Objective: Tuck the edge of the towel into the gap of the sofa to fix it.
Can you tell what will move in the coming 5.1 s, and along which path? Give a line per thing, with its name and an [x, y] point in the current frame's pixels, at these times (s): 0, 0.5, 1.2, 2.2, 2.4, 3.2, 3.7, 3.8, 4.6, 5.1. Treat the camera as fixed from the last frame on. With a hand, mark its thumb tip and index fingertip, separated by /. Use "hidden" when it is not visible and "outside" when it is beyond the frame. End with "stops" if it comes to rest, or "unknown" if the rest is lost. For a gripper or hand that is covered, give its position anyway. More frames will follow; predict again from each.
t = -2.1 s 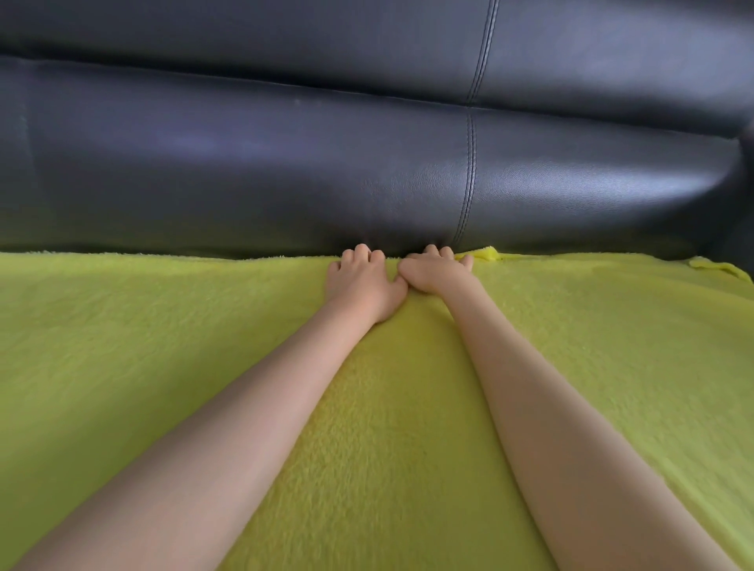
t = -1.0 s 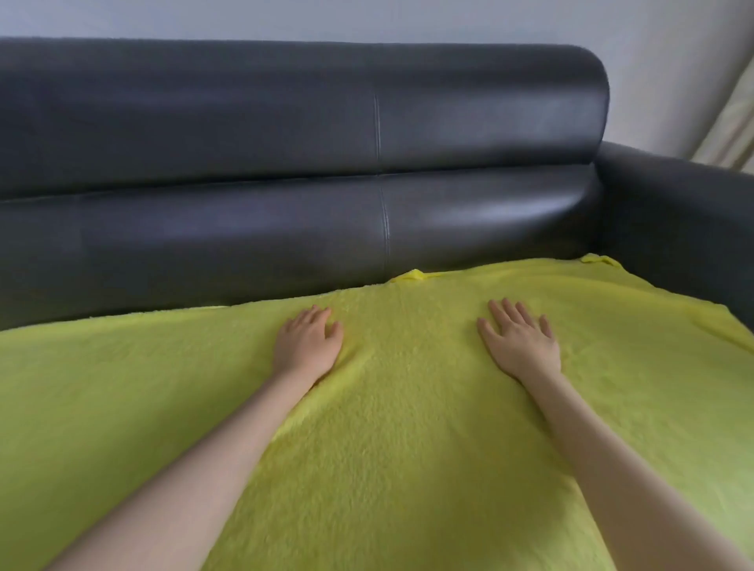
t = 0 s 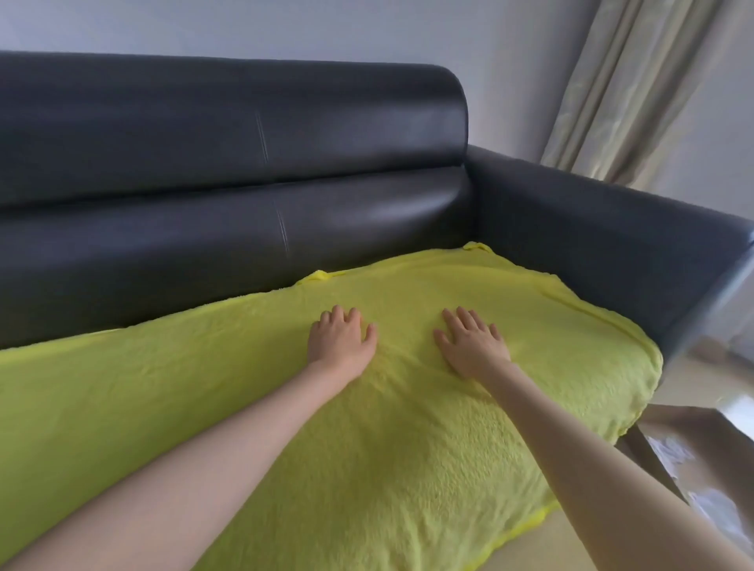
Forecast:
yellow-green towel: [365, 412] [375, 369] [371, 341] [383, 350] [378, 355] [346, 357] [353, 352] [353, 352] [359, 354] [363, 357]
left hand: [372, 322]/[356, 318] [343, 272]/[335, 269] [344, 285]/[339, 281] [336, 278]/[321, 281] [333, 275]/[320, 284] [328, 280]/[322, 285] stops
right hand: [435, 329]/[447, 306] [418, 294]/[425, 286] [364, 282]/[372, 281] [372, 279]/[372, 277] [364, 283]/[367, 281] [349, 273]/[340, 274] [344, 278]/[344, 276] [342, 279]/[337, 275] [364, 275]/[344, 276] [384, 266]/[373, 265]

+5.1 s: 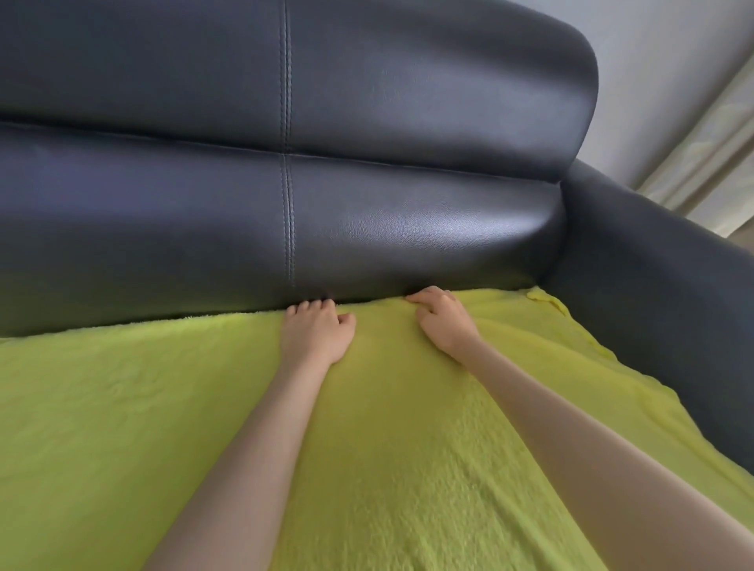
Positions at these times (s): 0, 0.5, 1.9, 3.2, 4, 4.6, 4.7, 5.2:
yellow-green towel: [365, 436] [354, 441] [418, 439] [454, 433] [456, 398] [446, 412] [442, 412] [435, 415]
left hand: [339, 311]/[327, 312] [340, 312]/[328, 309] [392, 309]/[389, 286] [461, 299]/[451, 300] [450, 283]/[445, 301] [463, 292]/[449, 290] [482, 307]/[476, 289] [498, 302]/[476, 288]
right hand: [422, 307]/[405, 296] [407, 302]/[408, 306] [481, 338]/[476, 315] [513, 349]/[521, 336] [499, 330]/[506, 322] [512, 309]/[499, 292] [511, 310]/[497, 294] [498, 292]/[490, 291]

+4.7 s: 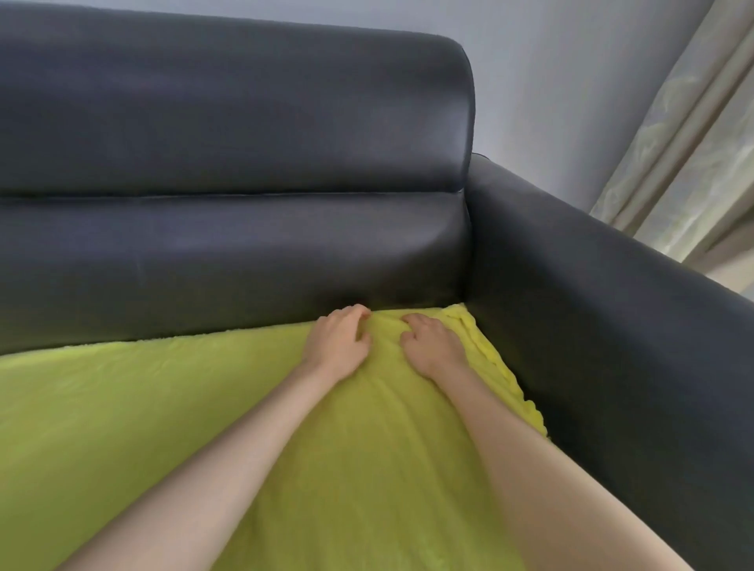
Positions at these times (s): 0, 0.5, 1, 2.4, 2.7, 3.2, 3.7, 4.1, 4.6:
yellow-green towel: [318, 441] [326, 445] [339, 444] [350, 451] [348, 448] [364, 440] [371, 442] [376, 452] [385, 452]
left hand: [365, 327]/[366, 309] [397, 322]/[386, 308] [397, 324]/[386, 312] [399, 321]/[385, 310] [398, 321]/[387, 311] [426, 321]/[451, 309] [463, 322]/[473, 311] [465, 322]/[475, 306] [478, 333]/[484, 327]
right hand: [406, 330]/[404, 313] [407, 311]/[412, 311] [413, 320]/[414, 312] [437, 312]/[453, 302] [451, 339]/[466, 336] [469, 344]/[478, 332] [467, 350]/[478, 338] [480, 378]/[506, 358] [476, 371]/[508, 358]

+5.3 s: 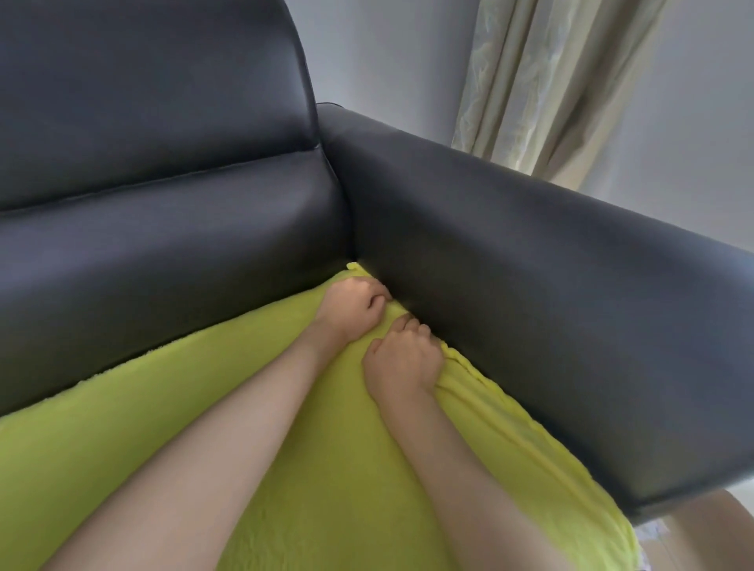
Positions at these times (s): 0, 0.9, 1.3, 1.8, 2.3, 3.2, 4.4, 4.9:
yellow-green towel: [312, 436] [311, 460] [301, 468] [257, 456] [263, 425] [247, 467] [263, 441] [265, 461]
left hand: [381, 294]/[387, 297] [390, 312]/[392, 317] [397, 319]/[415, 312] [424, 346]/[438, 346] [441, 354]/[459, 343] [439, 373]/[461, 360] [466, 395]/[494, 377] [474, 399]/[494, 389]
right hand: [386, 334]/[414, 311] [395, 349]/[427, 325] [418, 374]/[427, 347] [438, 398]/[460, 372] [445, 393]/[467, 357] [477, 440]/[486, 410] [483, 416]/[513, 389] [511, 479]/[526, 449]

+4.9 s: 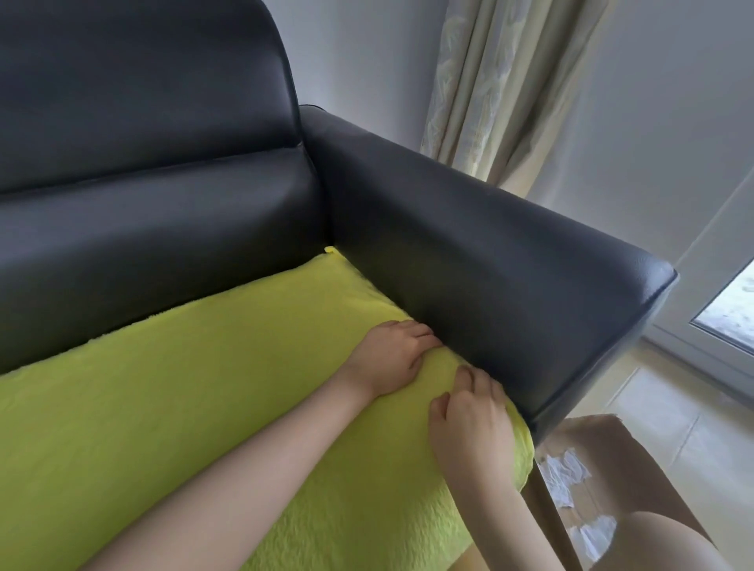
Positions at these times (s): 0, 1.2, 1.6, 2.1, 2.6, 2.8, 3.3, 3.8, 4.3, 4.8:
yellow-green towel: [253, 394] [245, 401] [241, 408] [221, 436] outside stops
left hand: [421, 348]/[439, 343] [436, 377]/[465, 360] [441, 383]/[469, 360] [396, 363]/[413, 342] [303, 380]/[302, 351] [306, 379]/[304, 347] [302, 388]/[303, 356] [273, 416]/[269, 395] outside unknown
right hand: [445, 406]/[460, 385] [473, 405]/[482, 366] [492, 461]/[495, 438] [456, 440]/[458, 421] [332, 374]/[324, 332] [332, 376]/[325, 331] [329, 387]/[330, 354] [336, 367]/[319, 321] outside outside

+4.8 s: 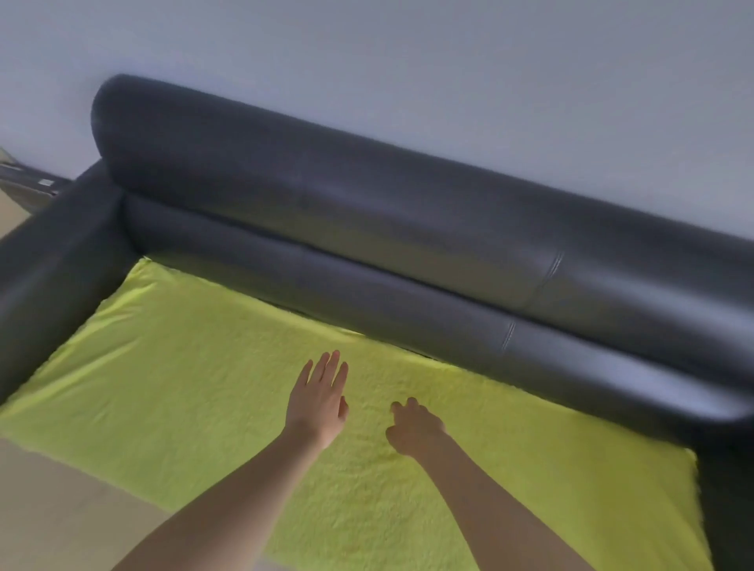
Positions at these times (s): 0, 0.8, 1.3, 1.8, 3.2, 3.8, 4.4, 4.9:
yellow-green towel: [348, 441] [348, 441] [348, 441] [348, 441] [163, 328] [150, 332] [141, 335] [151, 336]
left hand: [346, 391]/[344, 353] [285, 359]/[284, 332] [182, 325]/[190, 299] [162, 296]/[163, 276] [127, 294]/[125, 294] [96, 314]/[100, 305] [86, 333]/[93, 318] [63, 353]/[69, 338]
right hand: [396, 424]/[395, 407] [351, 393]/[352, 383] [236, 346]/[244, 339] [216, 322]/[221, 317] [152, 289]/[138, 267] [129, 292]/[121, 276] [125, 307]/[120, 279] [93, 348]/[83, 335]

